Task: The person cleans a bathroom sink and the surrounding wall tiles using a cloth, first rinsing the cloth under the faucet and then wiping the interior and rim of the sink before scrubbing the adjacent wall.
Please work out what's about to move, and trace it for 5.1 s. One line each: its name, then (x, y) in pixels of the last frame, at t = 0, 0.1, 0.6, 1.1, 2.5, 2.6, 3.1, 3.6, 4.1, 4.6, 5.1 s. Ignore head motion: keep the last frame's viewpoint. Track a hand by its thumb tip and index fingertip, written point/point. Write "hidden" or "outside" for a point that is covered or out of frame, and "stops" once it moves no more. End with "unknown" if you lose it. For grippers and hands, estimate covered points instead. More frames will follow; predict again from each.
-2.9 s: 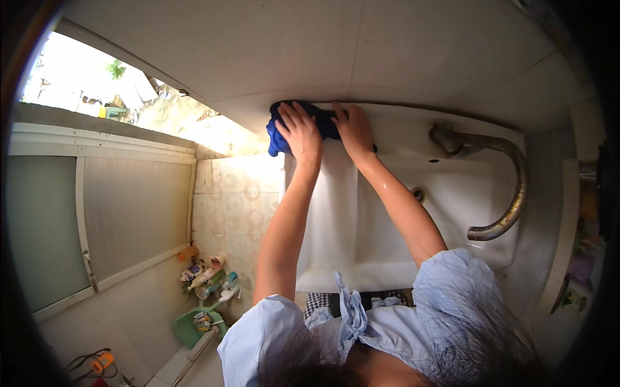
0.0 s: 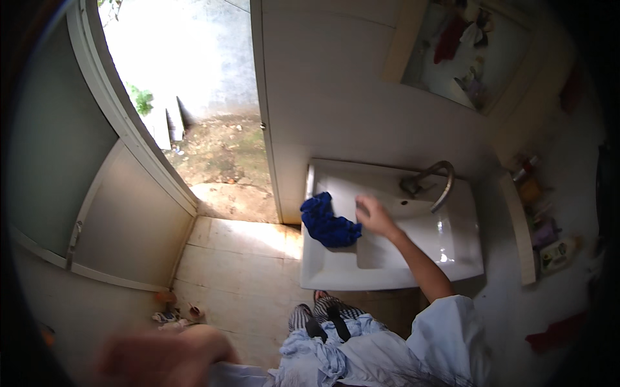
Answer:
blue cloth: (328, 225) (327, 228) (323, 234) (330, 239) (311, 68) (309, 75) (308, 83) (326, 2) (301, 120) (320, 35) (315, 132)
right hand: (361, 210)/(360, 196) (347, 230)/(351, 215) (333, 247)/(347, 238) (340, 257)/(354, 256) (347, 93)/(371, 89) (346, 98)/(358, 91) (298, 93)/(332, 87) (336, 15)/(371, 2) (297, 121)/(315, 110) (311, 42)/(336, 30) (310, 126)/(326, 124)

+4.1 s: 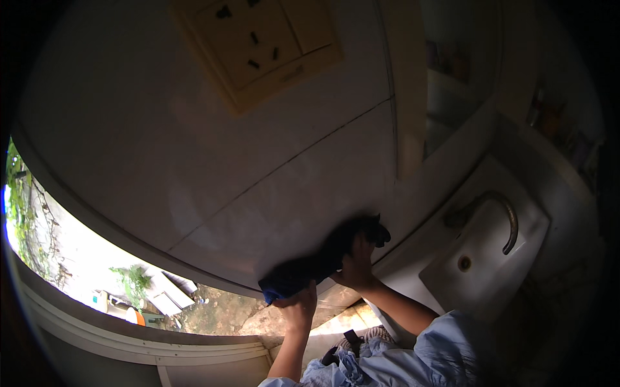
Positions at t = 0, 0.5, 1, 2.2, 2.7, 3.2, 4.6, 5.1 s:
blue cloth: (323, 261) (281, 177) (341, 250) (232, 168) (327, 264) (331, 264) (404, 329) (404, 302)
left hand: (311, 279)/(290, 268) (263, 215)/(198, 206) (331, 269)/(321, 265) (234, 209)/(196, 176) (324, 283)/(317, 269) (331, 280)/(323, 269) (398, 316)/(393, 303) (404, 318)/(395, 302)
right hand: (321, 266)/(331, 242) (278, 202)/(300, 155) (333, 254)/(347, 238) (274, 179)/(291, 126) (334, 272)/(328, 255) (324, 269)/(329, 254) (406, 338)/(409, 318) (404, 320)/(404, 303)

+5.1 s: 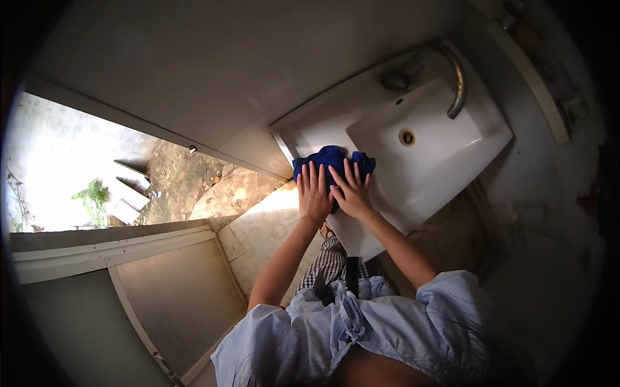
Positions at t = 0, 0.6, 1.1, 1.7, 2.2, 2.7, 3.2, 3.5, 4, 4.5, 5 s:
blue cloth: (331, 164) (327, 130) (337, 173) (328, 161) (317, 140) (362, 208) (369, 217) (353, 192) (311, 136) (342, 182) (358, 214)
left hand: (332, 184)/(321, 163) (325, 132)/(317, 114) (340, 176)/(323, 161) (333, 159)/(313, 147) (324, 143)/(306, 133) (373, 220)/(356, 204) (376, 224)/(361, 214) (360, 197)/(342, 188) (309, 137)/(295, 126) (353, 193)/(332, 180) (367, 227)/(352, 216)
right hand: (332, 187)/(331, 165) (323, 130)/(323, 113) (340, 176)/(329, 157) (332, 160)/(318, 143) (322, 144)/(310, 132) (371, 217)/(360, 201) (374, 223)/(363, 210) (359, 196)/(345, 184) (309, 138)/(299, 126) (349, 191)/(335, 178) (362, 227)/(356, 212)

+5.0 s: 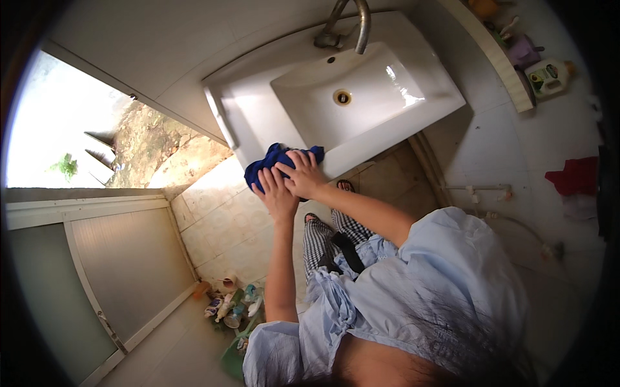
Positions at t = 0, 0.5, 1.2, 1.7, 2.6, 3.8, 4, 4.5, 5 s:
blue cloth: (281, 164) (368, 133) (424, 89) (386, 40) (388, 48) (424, 97) (425, 97) (416, 85) (387, 50)
left hand: (290, 178)/(274, 165) (372, 148)/(361, 133) (425, 99)/(418, 84) (388, 46)/(381, 34) (390, 58)/(381, 47) (420, 115)/(419, 98) (420, 115)/(419, 97) (411, 95)/(408, 80) (382, 60)/(374, 45)
right hand: (285, 178)/(279, 162) (371, 144)/(369, 131) (423, 96)/(423, 83) (386, 44)/(384, 34) (393, 55)/(392, 46) (422, 113)/(426, 99) (422, 111)/(426, 98) (410, 95)/(413, 82) (384, 55)/(385, 44)

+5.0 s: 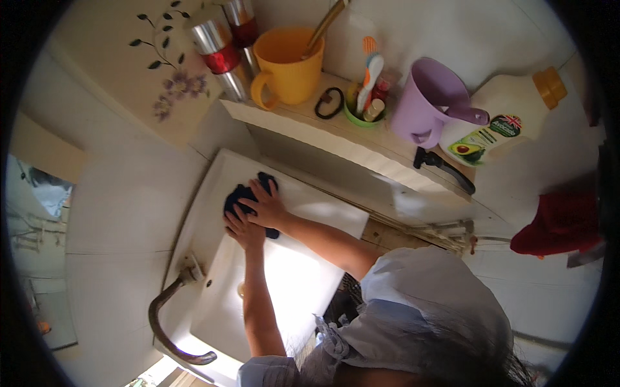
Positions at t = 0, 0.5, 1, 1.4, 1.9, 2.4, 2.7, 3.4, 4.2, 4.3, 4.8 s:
blue cloth: (249, 201) (281, 211) (331, 239) (324, 251) (315, 239) (294, 208) (303, 216) (304, 224) stops
black razor: (446, 168) (446, 168) (446, 168) (446, 168) (446, 168) (446, 168) (446, 168) (457, 175) (531, 226) (533, 219) (520, 198)
left hand: (254, 213)/(234, 204) (290, 221)/(274, 206) (343, 251)/(328, 232) (336, 263)/(317, 248) (314, 249)/(298, 236) (292, 205)/(270, 195) (307, 214)/(296, 198) (305, 282)/(301, 273) (333, 260)/(333, 253) (333, 260)/(334, 253) (322, 264)/(322, 258)
right hand: (249, 216)/(242, 198) (288, 223)/(284, 204) (340, 249)/(337, 231) (332, 262)/(324, 244) (313, 252)/(304, 232) (368, 258)/(364, 245) (443, 225)/(446, 215) (458, 196)/(457, 184) (521, 237)/(514, 224) (521, 231)/(520, 214) (510, 211)/(507, 197)

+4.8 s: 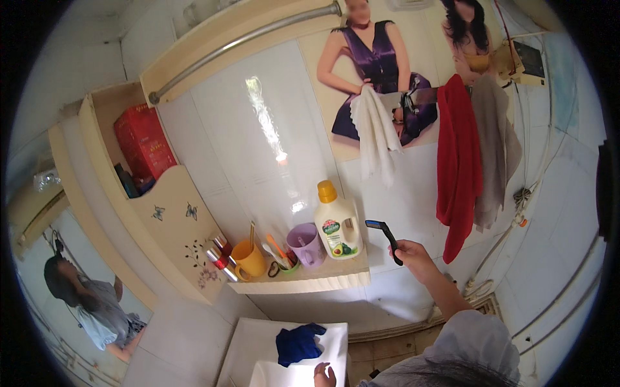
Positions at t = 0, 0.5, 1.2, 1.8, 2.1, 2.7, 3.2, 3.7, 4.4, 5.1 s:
blue cloth: (298, 343) (298, 343) (298, 343) (298, 343) (298, 343) (299, 341) (296, 340) (281, 338) (250, 335) (296, 343)
black razor: (389, 239) (373, 247) (367, 257) (339, 266) stops
left hand: (330, 368)/(329, 364) (328, 364)/(328, 360) (321, 379)/(319, 374) outside (320, 386)/(319, 382) (314, 355)/(295, 343) (315, 353)/(287, 344) (306, 351)/(282, 346) unknown
right hand: (394, 251)/(388, 246) (380, 258)/(373, 253) (373, 272)/(370, 267) (350, 264)/(350, 256) (351, 262)/(352, 257) (357, 351)/(356, 350) (318, 354)/(303, 342) (300, 351)/(285, 343) (266, 347)/(252, 340) (315, 352)/(304, 341)

